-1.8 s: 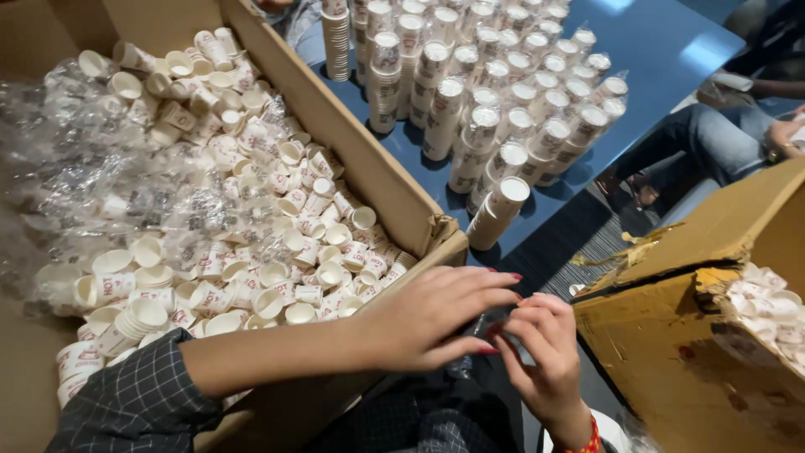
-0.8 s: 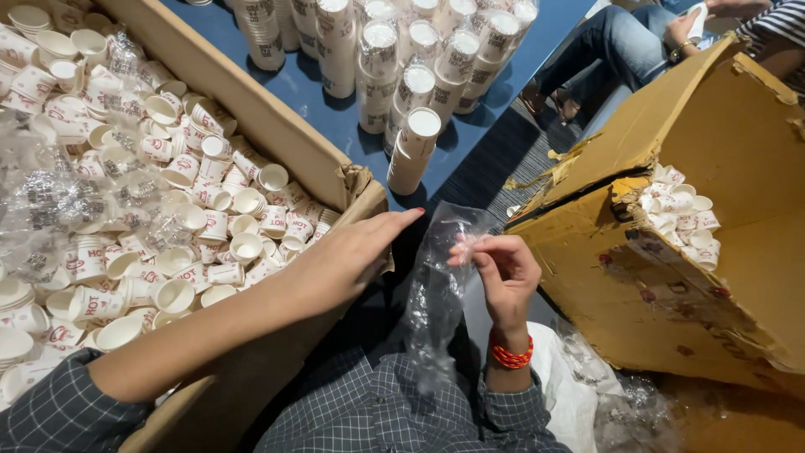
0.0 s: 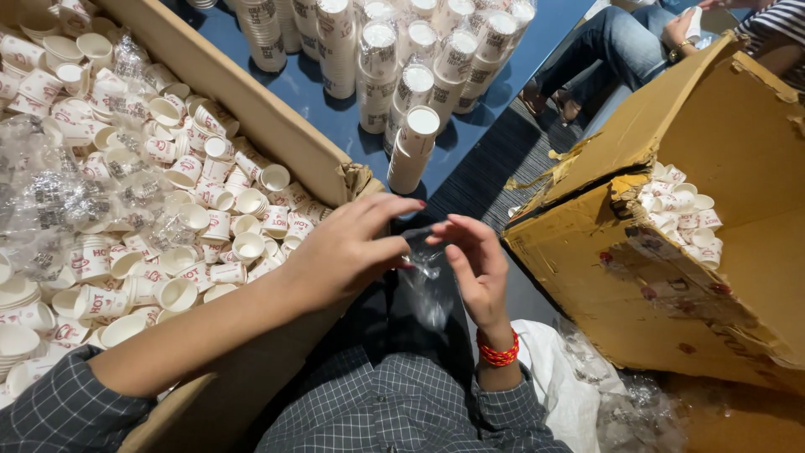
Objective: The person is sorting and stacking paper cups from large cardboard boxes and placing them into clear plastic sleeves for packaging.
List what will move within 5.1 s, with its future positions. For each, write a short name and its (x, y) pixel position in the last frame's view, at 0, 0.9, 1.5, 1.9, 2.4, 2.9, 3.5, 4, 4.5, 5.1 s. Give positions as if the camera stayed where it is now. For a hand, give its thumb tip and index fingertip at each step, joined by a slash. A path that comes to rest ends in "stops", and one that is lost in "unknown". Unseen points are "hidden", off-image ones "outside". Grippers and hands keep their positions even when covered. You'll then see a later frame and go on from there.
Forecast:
clear plastic sleeve: (425, 279) (500, 146) (433, 111) (425, 152) (496, 280) (353, 304) (412, 332) (390, 281) (379, 293) (378, 291)
tall stack of paper cups: (413, 151) (413, 151) (413, 151) (423, 145) (490, 246) (344, 305) (393, 354) (380, 287) (371, 296) (376, 286)
left hand: (401, 271)/(403, 251) (397, 115)/(397, 121) (381, 161)/(371, 154) (375, 172)/(375, 172) (417, 196)/(413, 188) (412, 211)/(410, 210) (434, 235)/(433, 229) (436, 281)/(438, 194) (430, 280)/(423, 246) (432, 264)/(424, 217)
right hand: (450, 249)/(452, 218) (444, 176)/(437, 160) (435, 162)/(432, 164) (427, 179)/(430, 174) (463, 207)/(456, 205) (418, 288)/(414, 248) (430, 326)/(422, 309) (446, 262)/(449, 248) (438, 240)/(446, 239) (447, 244)/(434, 216)

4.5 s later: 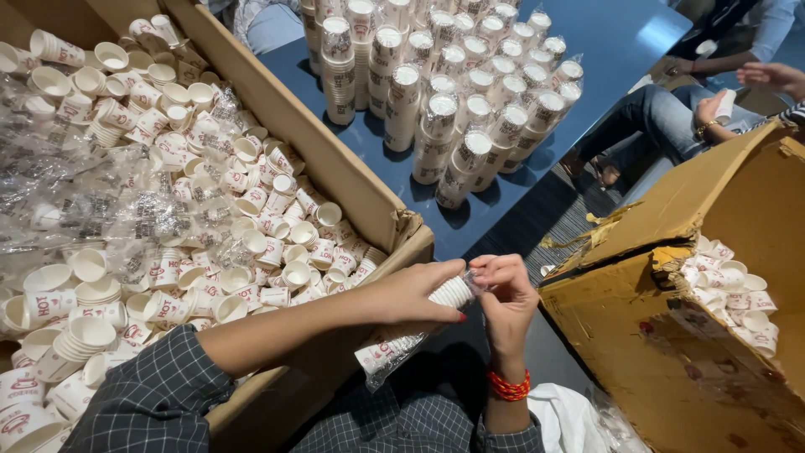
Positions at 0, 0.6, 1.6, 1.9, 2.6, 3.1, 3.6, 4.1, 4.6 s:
clear plastic sleeve: (415, 325) (419, 321) (493, 185) (496, 186) (510, 142) (533, 106) (542, 99) (529, 106) (529, 106)
tall stack of paper cups: (415, 325) (423, 315) (492, 186) (494, 187) (508, 144) (532, 108) (541, 100) (529, 106) (529, 106)
bunch of sleeved cup stacks: (472, 126) (472, 126) (472, 126) (476, 135) (483, 113) (502, 92) (509, 84) (507, 77) (507, 77)
left hand: (462, 319)/(457, 286) (468, 303)/(463, 259) (455, 252)/(457, 227) (454, 217)/(410, 138) (467, 175)/(425, 118) (488, 149)/(446, 95) (486, 161)/(447, 104) (296, 246)/(268, 183) (240, 320)/(243, 264)
right hand: (472, 282)/(480, 282) (481, 286)/(470, 259) (452, 219)/(521, 190) (441, 213)/(528, 179) (453, 186)/(519, 137) (476, 159)/(540, 112) (483, 153)/(545, 104) (468, 186)/(490, 161) (435, 191)/(461, 146)

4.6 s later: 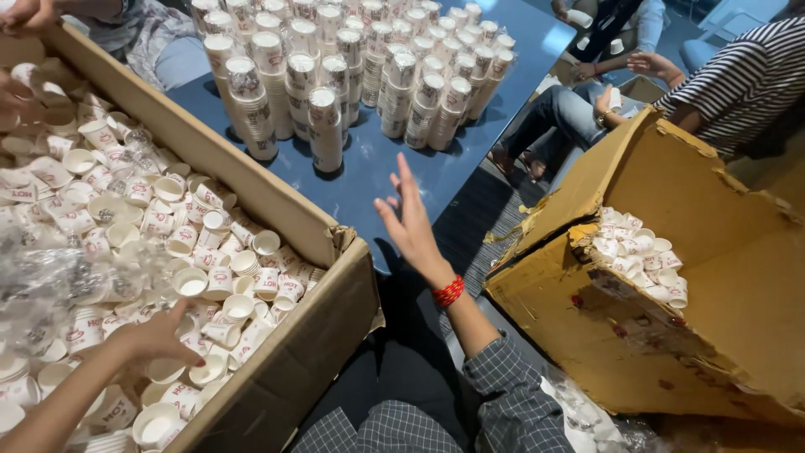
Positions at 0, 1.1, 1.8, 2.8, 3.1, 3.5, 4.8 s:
short stack of paper cups: hidden hidden (125, 237) (304, 325) (316, 334) (325, 335) (389, 274)
white printed paper cup: hidden hidden hidden (382, 318) (338, 319) (338, 322) (402, 268)
left hand: (198, 365)/(196, 306) (155, 347)/(139, 286) (153, 261)/(133, 227) (322, 334)/(302, 296) (330, 359)/(326, 305) (332, 371)/(324, 294) (230, 335)/(243, 310)
right hand: (374, 204)/(392, 158) (373, 249)/(362, 232) (370, 246)/(363, 229) (387, 320)/(374, 290) (330, 336)/(331, 305) (344, 349)/(335, 340) (373, 284)/(411, 244)

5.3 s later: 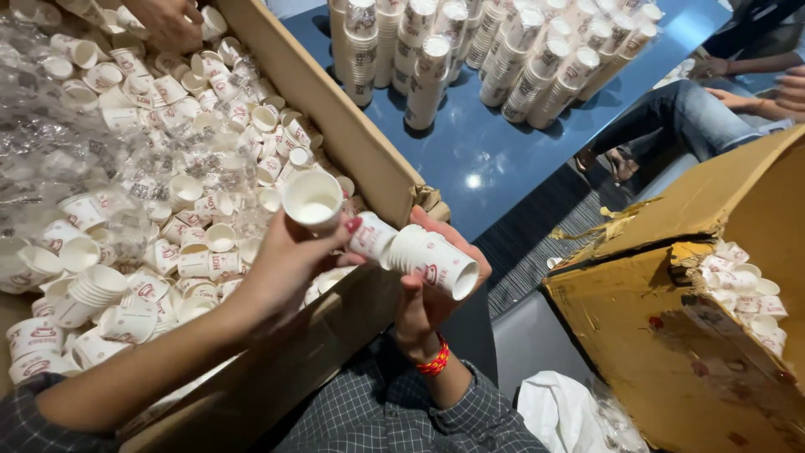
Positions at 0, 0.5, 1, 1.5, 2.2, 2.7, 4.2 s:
short stack of paper cups: (430, 260) (379, 292) (358, 289) (399, 289) (383, 293) (378, 277) (430, 265)
white printed paper cup: (450, 272) (387, 303) hidden hidden hidden hidden hidden
white printed paper cup: (371, 237) (355, 256) hidden hidden hidden hidden hidden
white printed paper cup: (313, 204) (299, 246) (310, 267) (330, 263) (328, 245) (362, 255) (452, 246)
left hand: (341, 225)/(330, 195) (337, 263)/(323, 229) (341, 265)/(315, 226) (339, 257)/(329, 228) (326, 275)/(356, 228) (296, 212)/(303, 170) (321, 272)/(316, 203)
right hand: (406, 281)/(455, 242) (334, 290)/(394, 271) (336, 316)/(358, 248) (370, 306)/(412, 243) (355, 316)/(372, 239) (361, 295)/(383, 236) (426, 269)/(465, 238)

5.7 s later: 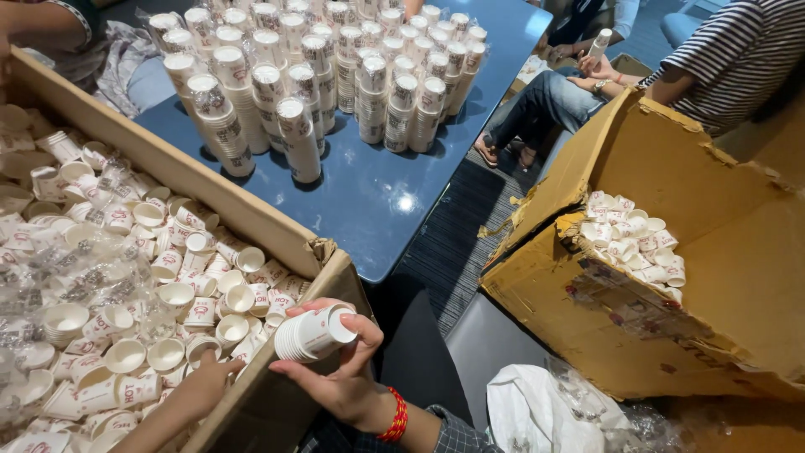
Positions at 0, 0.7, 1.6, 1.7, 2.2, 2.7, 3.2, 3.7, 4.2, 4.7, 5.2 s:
short stack of paper cups: (312, 335) (300, 376) (314, 390) (319, 388) (395, 333) (380, 341) (350, 352) (347, 333) (374, 240) stops
small stack of nested paper cups: hidden (234, 345) (225, 365) (243, 365) (317, 379) (315, 376) (315, 384) (310, 353) hidden hidden hidden
left hand: (238, 406)/(240, 388) (236, 352)/(242, 320) (229, 356)/(233, 330) (249, 367)/(257, 339) (324, 406)/(327, 342) (332, 416)/(329, 339) (316, 415)/(311, 343) (197, 323)/(175, 290) (220, 386)/(195, 343) (213, 403)/(200, 333) (202, 339)/(197, 281)
right hand: (274, 371)/(339, 319) (285, 398)/(296, 338) (302, 419)/(298, 356) (308, 414)/(309, 352) (385, 351)/(460, 296) (376, 373)/(444, 305) (327, 401)/(409, 304) (311, 376)/(403, 291) (360, 258)/(397, 222) (370, 255)/(431, 220) (419, 265)/(468, 236)

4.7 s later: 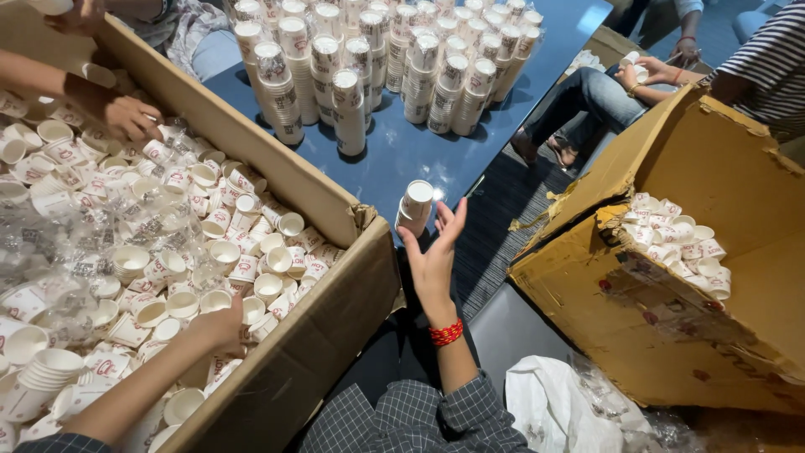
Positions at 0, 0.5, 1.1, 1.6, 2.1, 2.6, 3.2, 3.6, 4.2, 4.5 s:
white printed paper cup: hidden (237, 270) (407, 253) (472, 225) (450, 202) (425, 195) (412, 191) hidden hidden hidden
white printed paper cup: hidden (222, 258) (357, 328) (360, 327) (396, 317) (397, 321) (425, 228) (419, 194) (424, 189) (424, 189)
left hand: (241, 357)/(233, 292) (240, 292)/(238, 238) (376, 273)/(384, 257) (365, 267)/(376, 267) (383, 294)/(395, 268) (384, 294)/(395, 269) (360, 268)/(363, 243) (352, 265)/(361, 252) (284, 338)/(288, 291) (281, 330)/(294, 290)
right hand: (402, 229)/(464, 199) (451, 239)/(502, 216) (398, 275)/(415, 246) (443, 235)/(487, 203) (422, 199)/(443, 174) (402, 205)/(423, 192) (414, 235)/(438, 206) (396, 202)/(423, 175) (401, 226)/(466, 199) (413, 226)/(476, 198)

